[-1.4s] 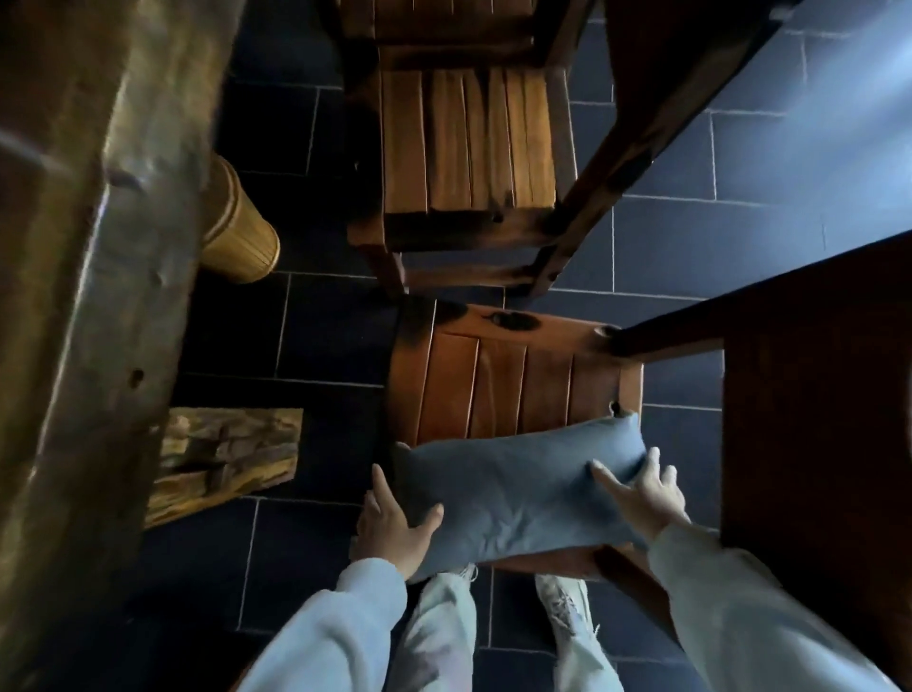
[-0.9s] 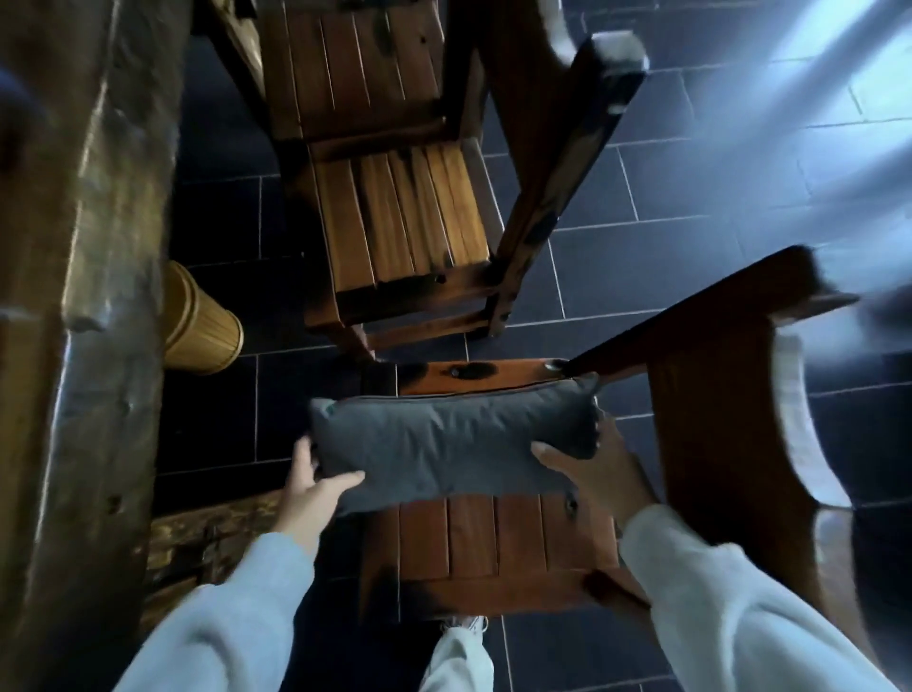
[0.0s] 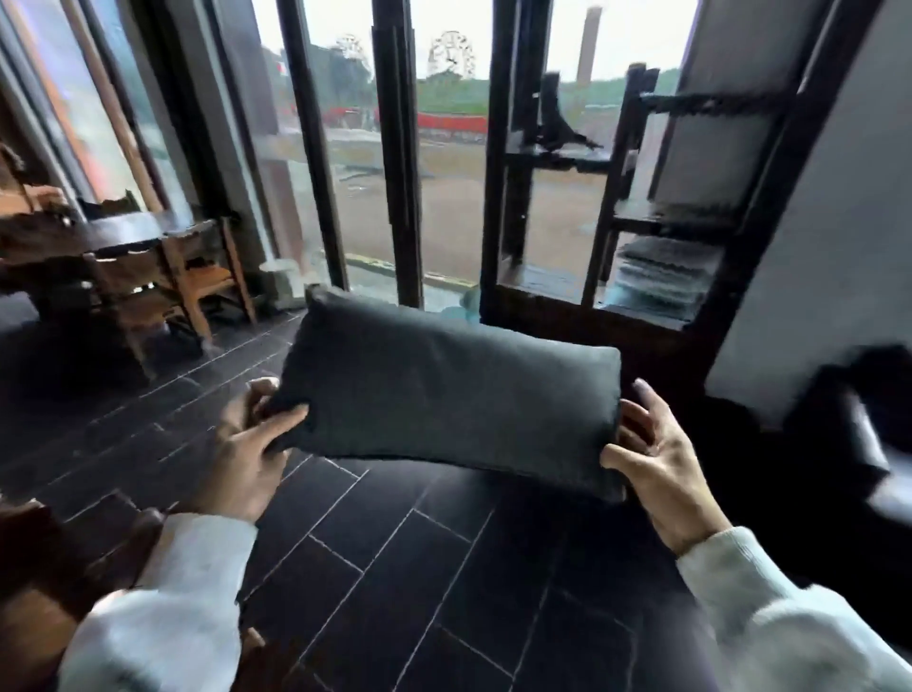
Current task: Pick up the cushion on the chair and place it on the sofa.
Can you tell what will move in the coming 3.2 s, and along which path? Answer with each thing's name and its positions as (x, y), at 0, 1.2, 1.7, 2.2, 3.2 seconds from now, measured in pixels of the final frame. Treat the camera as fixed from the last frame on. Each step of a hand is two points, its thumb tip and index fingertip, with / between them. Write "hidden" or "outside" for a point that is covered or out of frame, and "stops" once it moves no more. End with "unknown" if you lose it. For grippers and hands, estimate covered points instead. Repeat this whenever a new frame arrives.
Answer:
dark gray rectangular cushion: (453, 397) outside outside outside outside
left hand: (311, 463)/(319, 395) outside outside outside outside
right hand: (596, 460)/(624, 382) outside outside outside outside

